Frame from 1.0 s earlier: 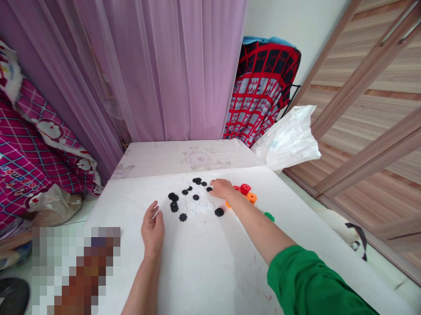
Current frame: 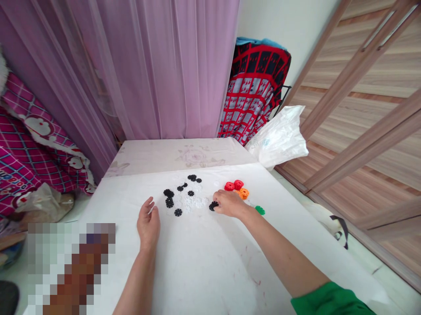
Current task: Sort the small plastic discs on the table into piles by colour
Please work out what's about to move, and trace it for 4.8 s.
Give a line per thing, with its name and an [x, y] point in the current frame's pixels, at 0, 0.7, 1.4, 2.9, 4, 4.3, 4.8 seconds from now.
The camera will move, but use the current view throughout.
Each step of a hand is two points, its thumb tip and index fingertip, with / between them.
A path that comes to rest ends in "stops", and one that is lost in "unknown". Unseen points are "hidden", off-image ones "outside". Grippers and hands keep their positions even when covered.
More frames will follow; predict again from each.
black plastic disc: [199, 180] [199, 181] [211, 196] [214, 208] hidden hidden hidden
white plastic disc: hidden hidden hidden hidden hidden [189, 217] [200, 221]
left hand: [155, 207]/[152, 198] [155, 207]/[151, 199] [155, 207]/[152, 198] [155, 207]/[152, 199] [175, 221]/[179, 211] [168, 227]/[173, 219] [171, 225]/[174, 214]
right hand: [217, 207]/[215, 203] [203, 182]/[198, 177] [215, 200]/[212, 194] [193, 181]/[187, 182] [196, 228]/[189, 225] [185, 218]/[189, 212] [202, 224]/[202, 221]

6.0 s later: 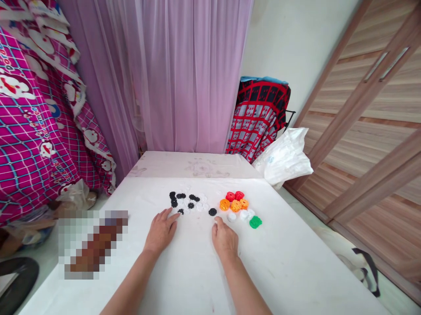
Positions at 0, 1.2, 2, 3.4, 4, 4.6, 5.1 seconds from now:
heap of black and white discs: [189, 204] [189, 204] [189, 204] [184, 204] [182, 208] [181, 208] [184, 211]
left hand: [174, 222]/[179, 214] [187, 229]/[190, 223] [175, 217]/[176, 210] [159, 212]/[160, 205] stops
right hand: [217, 226]/[215, 220] [216, 225]/[215, 221] [197, 234]/[198, 230] [184, 195]/[190, 188] [178, 194]/[180, 189] [181, 191]/[185, 189] [200, 186]/[210, 186]

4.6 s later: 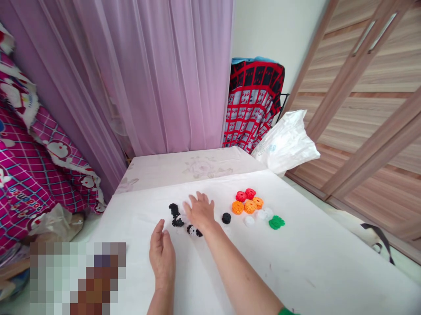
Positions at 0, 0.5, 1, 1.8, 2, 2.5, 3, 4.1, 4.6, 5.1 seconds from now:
heap of black and white discs: [189, 220] [191, 221] [185, 225] [198, 245] [200, 243] [196, 240] stops
white plastic disc: hidden hidden hidden hidden hidden hidden [217, 232] [220, 237] [227, 228] [226, 227]
left hand: [164, 232]/[162, 221] [166, 231]/[163, 221] [165, 226]/[162, 216] [188, 233]/[190, 222] [197, 255]/[186, 231] [196, 245]/[185, 227] [181, 252]/[174, 236] stops
right hand: [185, 201]/[189, 197] [204, 189]/[214, 187] [186, 233]/[191, 219] [212, 243]/[200, 234] [232, 245]/[222, 240] [225, 239]/[220, 229] [220, 238]/[219, 233] [221, 241]/[221, 237] [229, 231]/[231, 228] [227, 228]/[228, 225]

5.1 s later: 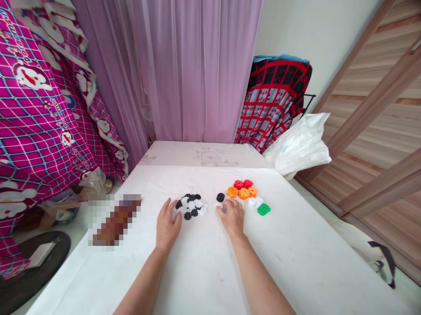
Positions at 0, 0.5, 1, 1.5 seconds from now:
white plastic disc: [203, 211] [204, 211] [219, 205] [220, 205]
right hand: [220, 206]/[221, 205] [203, 215]/[205, 208] [217, 208]/[219, 204] [219, 206]/[221, 203]

